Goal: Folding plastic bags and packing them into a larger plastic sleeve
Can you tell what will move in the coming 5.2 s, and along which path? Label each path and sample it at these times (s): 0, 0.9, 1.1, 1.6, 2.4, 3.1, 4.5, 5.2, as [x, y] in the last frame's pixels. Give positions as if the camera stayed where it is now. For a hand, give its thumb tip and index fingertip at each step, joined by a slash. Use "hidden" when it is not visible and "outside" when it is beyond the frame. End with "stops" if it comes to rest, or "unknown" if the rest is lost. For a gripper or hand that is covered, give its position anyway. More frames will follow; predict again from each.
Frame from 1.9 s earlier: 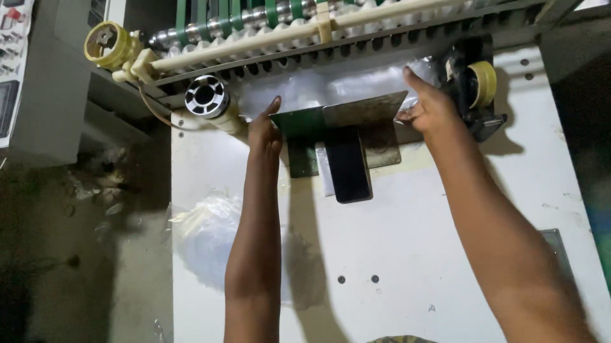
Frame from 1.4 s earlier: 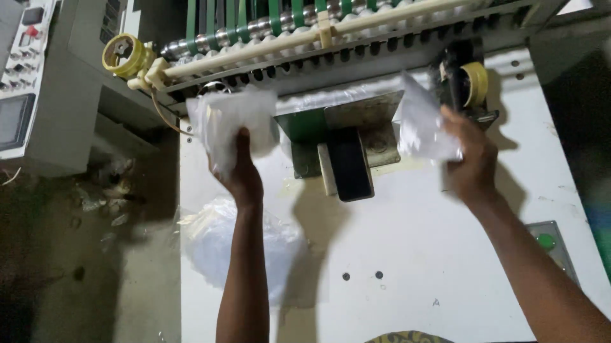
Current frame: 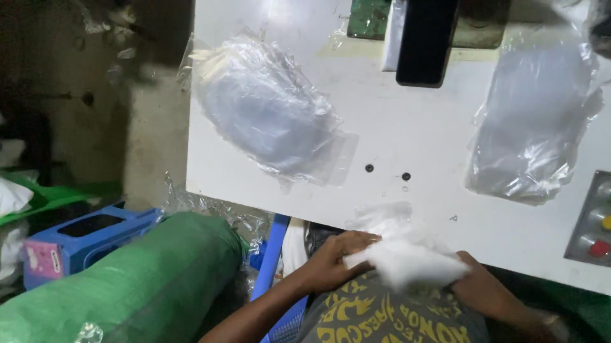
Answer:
stack of clear plastic bags: [406, 255] [405, 209] [415, 191] [448, 178] [420, 182] [437, 139] [438, 171] [426, 207]
clear plastic sleeve: hidden hidden hidden [323, 158] [373, 181] [437, 140] [437, 171] [427, 202]
left hand: [375, 264]/[382, 246] [391, 193]/[388, 167] [395, 187]/[404, 167] [313, 147]/[302, 145] [345, 189]/[344, 201] [426, 190]/[448, 184] [409, 179]/[410, 148] [421, 185]/[422, 177]
right hand: [448, 278]/[445, 264] [418, 208]/[417, 222] [428, 196]/[428, 191] [455, 199]/[440, 184] [437, 173]/[426, 168] [460, 175]/[455, 156] [436, 182]/[456, 151] [439, 194]/[438, 170]

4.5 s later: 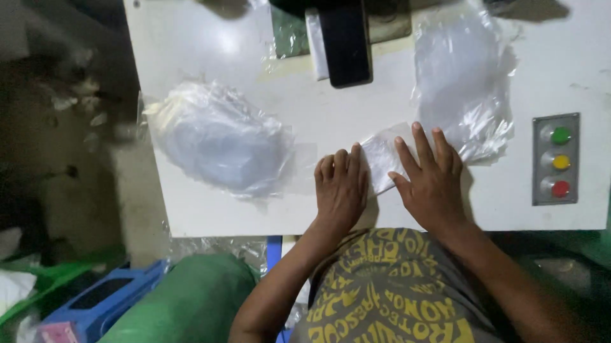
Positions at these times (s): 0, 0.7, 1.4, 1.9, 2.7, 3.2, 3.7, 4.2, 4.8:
stack of clear plastic bags: [384, 162] [384, 198] [390, 222] [376, 138] [402, 168] [441, 196] [438, 184] stops
stack of clear plastic bags: [462, 84] [462, 84] [462, 84] [462, 84] [462, 84] [462, 84] [448, 85] [446, 49] [392, 225]
clear plastic sleeve: [384, 162] [384, 193] [390, 222] [376, 138] [402, 168] [441, 196] [438, 184] stops
left hand: [367, 174]/[358, 146] [378, 178]/[377, 170] [379, 204]/[382, 186] [354, 157]/[370, 145] [400, 194]/[408, 184] [428, 197]/[435, 175] [427, 100]/[405, 89] [462, 109]/[415, 96] [368, 243]/[356, 262]
right hand: [389, 172]/[396, 139] [396, 182]/[388, 160] [386, 200]/[399, 203] outside [453, 107]/[455, 77] [441, 190]/[476, 153] [482, 71]/[493, 64] [464, 78]/[478, 52] [421, 228]/[414, 198]

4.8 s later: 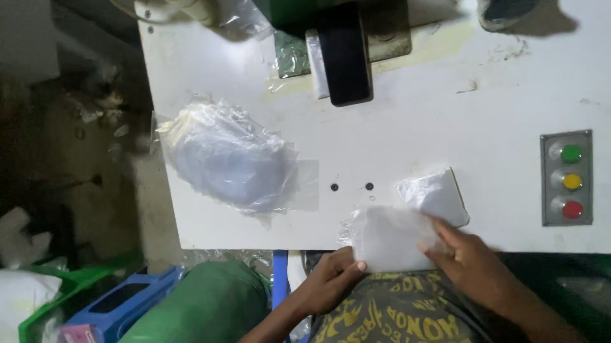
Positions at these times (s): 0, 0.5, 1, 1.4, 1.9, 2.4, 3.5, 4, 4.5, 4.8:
stack of clear plastic bags: [393, 240] [381, 249] [371, 196] [400, 199] [345, 230] [428, 189] [382, 181] [386, 180] [389, 194] [394, 216]
clear plastic sleeve: hidden hidden hidden [289, 183] [307, 203] [395, 179] [382, 181] [389, 178] [390, 184] [393, 206]
left hand: [365, 260]/[353, 279] [367, 252]/[371, 236] [339, 197]/[336, 179] [277, 169]/[265, 173] [330, 217]/[337, 215] [359, 221]/[370, 186] [381, 190]/[372, 153] [383, 192]/[375, 156] [383, 190]/[367, 155] [385, 193]/[380, 186]
right hand: [421, 245]/[415, 213] [398, 234]/[377, 241] [384, 203]/[389, 198] [408, 210]/[398, 188] [369, 211]/[362, 186] [423, 196]/[426, 180] [397, 164]/[389, 168] [380, 208]/[379, 169] [395, 183]/[393, 159] [394, 196]/[392, 186]

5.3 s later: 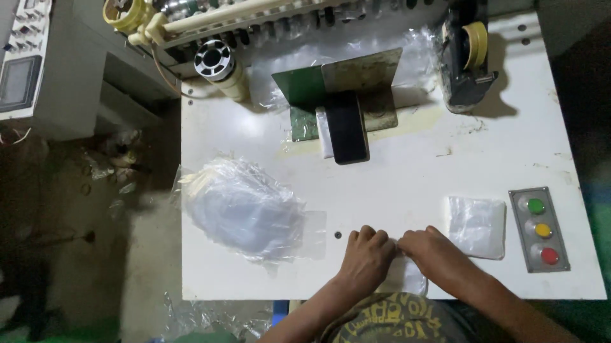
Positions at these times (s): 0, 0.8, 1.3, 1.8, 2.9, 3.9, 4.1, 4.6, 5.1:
stack of clear plastic bags: [476, 227] [476, 227] [476, 227] [476, 227] [488, 262] hidden hidden hidden hidden
stack of clear plastic bags: [401, 272] [388, 221] [399, 216] [420, 223] [493, 258] hidden hidden hidden hidden
clear plastic sleeve: [476, 227] [476, 227] [476, 227] [476, 227] [488, 262] hidden hidden hidden hidden
clear plastic sleeve: [401, 272] [388, 221] [399, 216] [420, 223] [493, 258] hidden hidden hidden hidden
left hand: [388, 253]/[389, 255] [379, 243]/[394, 233] [388, 235]/[405, 225] [427, 250]/[439, 241] [453, 235]/[456, 223] [252, 107]/[259, 128] [269, 75]/[275, 86] [245, 88]/[265, 84] [240, 88]/[264, 89]
right hand: [407, 254]/[409, 264] [481, 55]/[471, 79] [468, 120]/[460, 124] [439, 251]/[448, 245] [524, 271]/[514, 259] [443, 86]/[432, 92] [439, 39]/[417, 61] [432, 42]/[418, 71] [436, 35]/[413, 63]

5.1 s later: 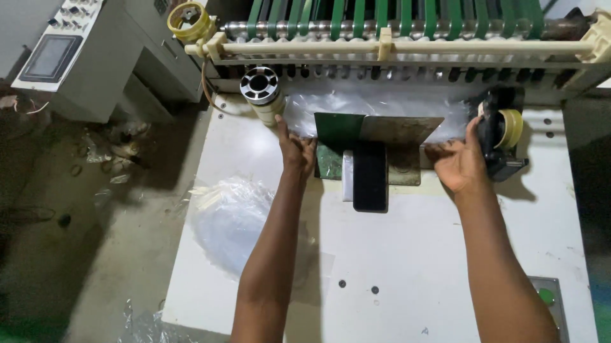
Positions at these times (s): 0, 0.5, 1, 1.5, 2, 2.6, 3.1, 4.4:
stack of clear plastic bags: [323, 103] [330, 108] [277, 165] [390, 284] outside outside [383, 306] [389, 326]
stack of clear plastic bags: [430, 107] [429, 110] [449, 222] [461, 232] stops
left hand: [275, 118]/[294, 121] [329, 116]/[326, 114] [294, 178]/[285, 170] [385, 289]/[377, 255] [362, 339]/[369, 336] outside [362, 296]/[352, 271] [373, 331]/[378, 313]
right hand: [474, 113]/[446, 131] [420, 116]/[432, 125] [468, 259]/[462, 241] [395, 281]/[395, 262] outside/[405, 339] outside [402, 310]/[401, 303] [396, 326]/[384, 308]

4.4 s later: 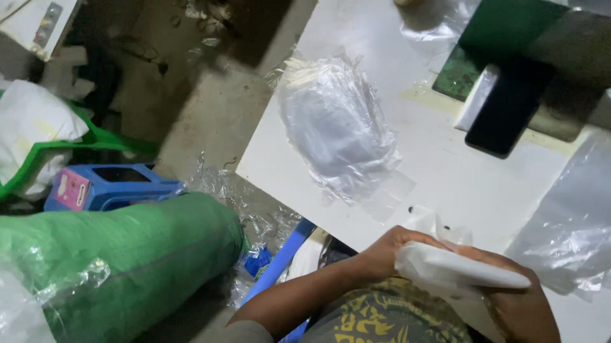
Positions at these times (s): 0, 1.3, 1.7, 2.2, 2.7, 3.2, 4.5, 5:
stack of clear plastic bags: [458, 269] [486, 223] [497, 286] [492, 260] [475, 218] [471, 231] [446, 250] [451, 275]
clear plastic sleeve: [434, 233] [463, 203] [461, 229] [484, 234] [467, 210] [471, 231] [451, 244] [451, 275]
left hand: [436, 266]/[449, 252] [417, 194]/[423, 191] [457, 232]/[454, 230] [489, 247]/[497, 236] [511, 267]/[513, 261] [469, 240]/[478, 202] [445, 231]/[445, 216] [452, 255]/[461, 245]
right hand: [461, 272]/[454, 252] [489, 240]/[498, 215] [493, 301]/[501, 271] [514, 292]/[519, 271] [493, 253]/[488, 240] [487, 230]/[471, 220] [463, 239]/[467, 225] [462, 263]/[461, 260]

